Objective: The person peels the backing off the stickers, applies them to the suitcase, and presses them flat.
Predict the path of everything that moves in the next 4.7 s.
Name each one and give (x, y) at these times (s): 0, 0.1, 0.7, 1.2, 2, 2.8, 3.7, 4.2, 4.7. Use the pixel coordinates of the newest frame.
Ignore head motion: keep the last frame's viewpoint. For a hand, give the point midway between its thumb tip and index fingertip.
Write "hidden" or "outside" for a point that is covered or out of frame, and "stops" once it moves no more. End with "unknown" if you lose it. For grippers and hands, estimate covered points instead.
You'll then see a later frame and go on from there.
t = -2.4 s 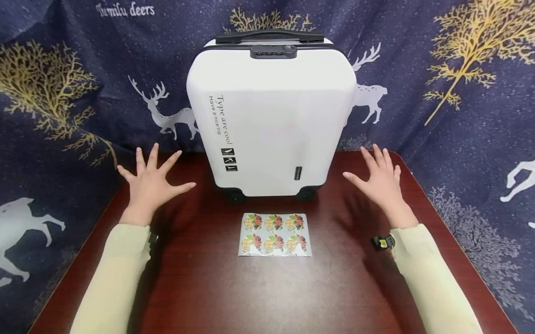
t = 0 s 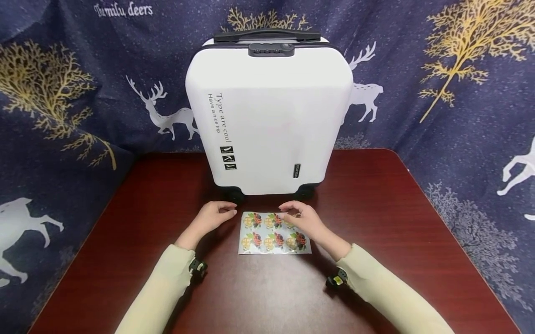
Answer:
left hand: (233, 209) (234, 209) (238, 211) (241, 212) (243, 213) (245, 214) (243, 212) (245, 215) (245, 216)
right hand: (280, 213) (278, 213) (267, 215) (262, 215) (254, 216) stops

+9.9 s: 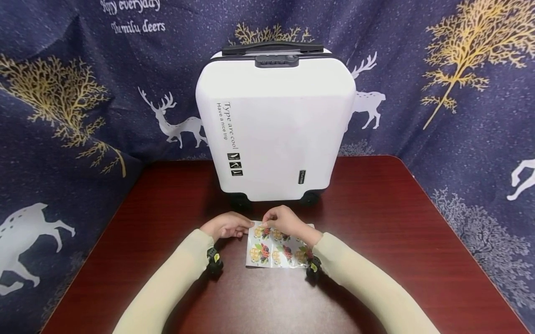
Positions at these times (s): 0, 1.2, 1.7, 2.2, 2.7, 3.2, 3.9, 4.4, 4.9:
yellow and red flower sticker: (262, 231) (267, 231) (270, 231) (273, 229) (273, 220) (268, 211) (258, 189) (254, 171) (251, 159)
right hand: (262, 226) (267, 225) (270, 225) (274, 222) (276, 216) (273, 205) (265, 185) (261, 168) (259, 157)

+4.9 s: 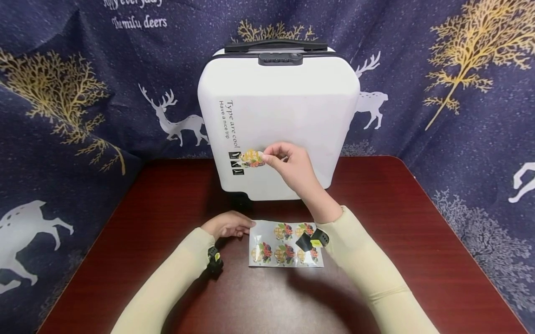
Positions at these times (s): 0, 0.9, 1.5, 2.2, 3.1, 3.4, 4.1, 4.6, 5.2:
yellow and red flower sticker: (253, 159) (248, 142) (243, 133) (243, 128) stops
right hand: (261, 157) (256, 141) (253, 132) (251, 127) (251, 123) (251, 123) (252, 122) (252, 123) (251, 127)

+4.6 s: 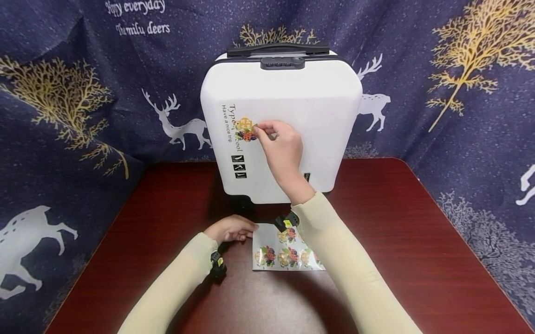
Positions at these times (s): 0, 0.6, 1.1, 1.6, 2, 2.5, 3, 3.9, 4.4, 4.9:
right hand: (255, 126) (253, 130) (253, 136) (256, 147) (261, 161) (272, 176) (278, 189) (287, 211) (287, 223) (289, 225)

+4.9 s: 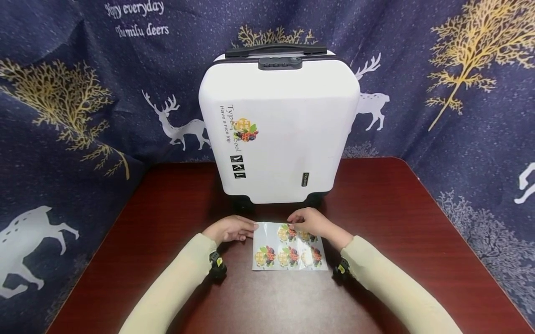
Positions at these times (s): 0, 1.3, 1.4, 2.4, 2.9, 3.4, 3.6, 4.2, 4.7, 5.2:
left hand: (257, 229) (271, 219) (272, 221) (272, 229) stops

